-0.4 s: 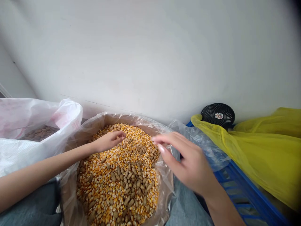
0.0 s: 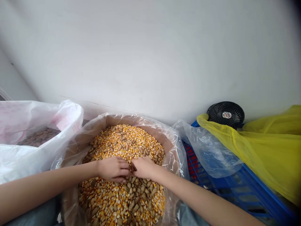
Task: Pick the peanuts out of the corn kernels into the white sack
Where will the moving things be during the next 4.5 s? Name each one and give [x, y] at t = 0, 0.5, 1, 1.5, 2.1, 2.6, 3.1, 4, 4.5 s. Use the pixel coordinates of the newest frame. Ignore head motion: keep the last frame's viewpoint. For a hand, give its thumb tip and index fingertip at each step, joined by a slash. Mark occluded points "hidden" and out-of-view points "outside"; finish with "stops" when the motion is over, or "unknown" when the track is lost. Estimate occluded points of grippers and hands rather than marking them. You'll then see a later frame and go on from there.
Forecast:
handful of peanuts: hidden hidden hidden hidden hidden hidden hidden [149, 156] [145, 176]
left hand: [125, 180]/[129, 176] [126, 174]/[130, 173] [127, 159]/[122, 165] [128, 184]/[128, 179] [125, 167]/[122, 173] [124, 162]/[119, 165] [126, 171]/[124, 170] [123, 148]/[117, 158] [125, 152]/[125, 164]
right hand: [135, 170]/[134, 166] [134, 168]/[132, 168] [140, 163]/[139, 166] [135, 169]/[137, 165] [139, 163]/[140, 167] [137, 177]/[138, 171] [140, 179]/[140, 174] [148, 153]/[149, 157] [132, 174]/[137, 179]

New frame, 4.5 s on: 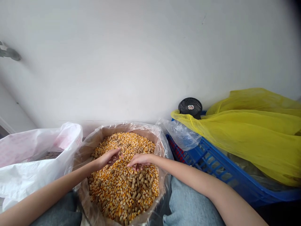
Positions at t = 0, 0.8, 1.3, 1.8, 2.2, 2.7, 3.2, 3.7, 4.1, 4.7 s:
handful of peanuts: [113, 158] hidden hidden hidden [115, 164] [116, 165] [118, 166] [119, 168] [117, 165] [117, 167]
handful of peanuts: [139, 165] hidden hidden hidden hidden hidden hidden [137, 168] [135, 159] [135, 159]
left hand: [120, 149]/[122, 159] [122, 168]/[122, 171] [123, 180]/[125, 177] [125, 171]/[121, 173] [120, 161]/[120, 163] [123, 170]/[125, 173] [124, 188]/[125, 183] [125, 164]/[125, 170] [126, 158]/[120, 165] [125, 164]/[126, 164]
right hand: [129, 166]/[134, 170] [134, 176]/[136, 176] [135, 176]/[141, 176] [135, 173]/[138, 175] [134, 171]/[137, 172] [134, 173]/[140, 175] [133, 187]/[134, 180] [128, 171]/[133, 171] [130, 155]/[133, 158] [127, 153]/[134, 157]

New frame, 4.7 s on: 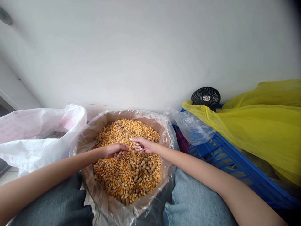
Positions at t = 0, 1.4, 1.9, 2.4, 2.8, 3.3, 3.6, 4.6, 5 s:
handful of peanuts: [120, 153] [122, 152] [121, 145] [123, 161] hidden hidden hidden hidden hidden
left hand: [129, 150]/[130, 151] [129, 144]/[123, 150] [124, 139]/[125, 144] [134, 159]/[130, 163] [132, 165]/[133, 163] [132, 170]/[136, 166] [134, 173]/[137, 170] [135, 189]/[137, 185] [130, 175]/[129, 175]
right hand: [131, 140]/[138, 145] [136, 144]/[133, 145] [132, 141]/[136, 147] [138, 158]/[135, 159] [139, 163]/[137, 160] [142, 166]/[138, 164] [139, 167]/[136, 163] [135, 165]/[135, 167] [138, 164]/[136, 166]

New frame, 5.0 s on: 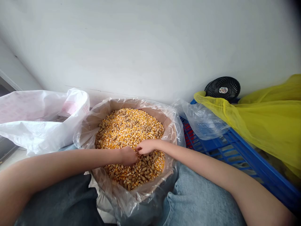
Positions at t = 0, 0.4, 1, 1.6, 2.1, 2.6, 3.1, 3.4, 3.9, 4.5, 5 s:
handful of peanuts: hidden [126, 170] [126, 174] [129, 134] hidden hidden hidden hidden hidden hidden hidden
handful of peanuts: hidden [151, 156] [148, 172] [143, 133] [144, 160] [143, 135] [144, 120] [149, 121] hidden hidden hidden
left hand: [132, 162]/[131, 162] [136, 174]/[133, 177] [136, 179]/[134, 182] [134, 133]/[133, 139] [133, 169]/[131, 170] [134, 140]/[130, 142] [131, 121]/[126, 122] [127, 118]/[121, 120] [119, 111]/[115, 115] [126, 108]/[125, 112] [134, 118]/[131, 122]
right hand: [141, 153]/[139, 154] [146, 159]/[148, 164] [145, 174]/[146, 180] [139, 135]/[138, 138] [139, 163]/[140, 168] [138, 135]/[138, 138] [141, 120]/[141, 122] [146, 120]/[144, 121] [154, 112]/[150, 113] [145, 110]/[144, 113] [136, 116]/[135, 120]

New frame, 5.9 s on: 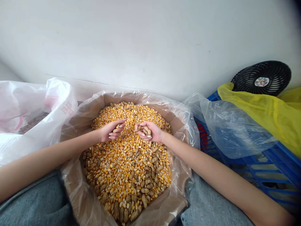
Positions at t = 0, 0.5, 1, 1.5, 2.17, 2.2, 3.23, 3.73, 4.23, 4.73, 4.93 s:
handful of peanuts: [117, 129] [116, 130] [116, 127] [119, 128] hidden hidden hidden [114, 128] [96, 102] [11, 75] [37, 87]
handful of peanuts: [145, 131] [143, 132] [138, 129] [138, 130] [138, 130] [138, 129] [138, 132] [138, 134] [142, 135] [139, 138] [138, 140]
left hand: [125, 121]/[119, 127] [125, 121]/[126, 125] [121, 117]/[120, 124] [125, 121]/[125, 126] [122, 119]/[120, 124] [121, 118]/[120, 124] [126, 135]/[123, 134] [121, 122]/[117, 126] [100, 98]/[94, 101] outside [30, 84]/[30, 83]
right hand: [141, 125]/[137, 128] [138, 121]/[139, 131] [133, 134]/[135, 133] [135, 135]/[134, 130] [134, 135]/[133, 132] [134, 133]/[134, 131] [138, 155]/[134, 153] [131, 137]/[131, 138] [134, 129]/[134, 130] [130, 133]/[131, 136] [130, 134]/[131, 136]

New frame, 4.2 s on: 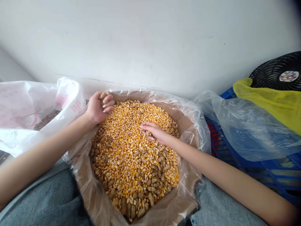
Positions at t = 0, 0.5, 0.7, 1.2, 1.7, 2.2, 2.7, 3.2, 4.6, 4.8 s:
handful of peanuts: [104, 100] [28, 75] [50, 86] hidden hidden hidden hidden hidden hidden hidden
handful of peanuts: [149, 134] [146, 137] [145, 138] [149, 124] [39, 94] hidden hidden hidden hidden hidden
left hand: [108, 97]/[103, 99] outside/[18, 70] [45, 83]/[44, 83] [132, 135]/[133, 126] [134, 156]/[139, 145] [136, 153]/[141, 144] [135, 138]/[140, 135] [122, 133]/[118, 133] [121, 129]/[122, 132] [120, 120]/[125, 122]
right hand: [141, 127]/[141, 129] [137, 132]/[138, 134] [137, 133]/[138, 135] [142, 116]/[144, 119] [39, 69]/[52, 71] [149, 126]/[147, 129] [143, 159]/[140, 152] [139, 159]/[137, 153] [155, 121]/[153, 126] [155, 117]/[161, 125]

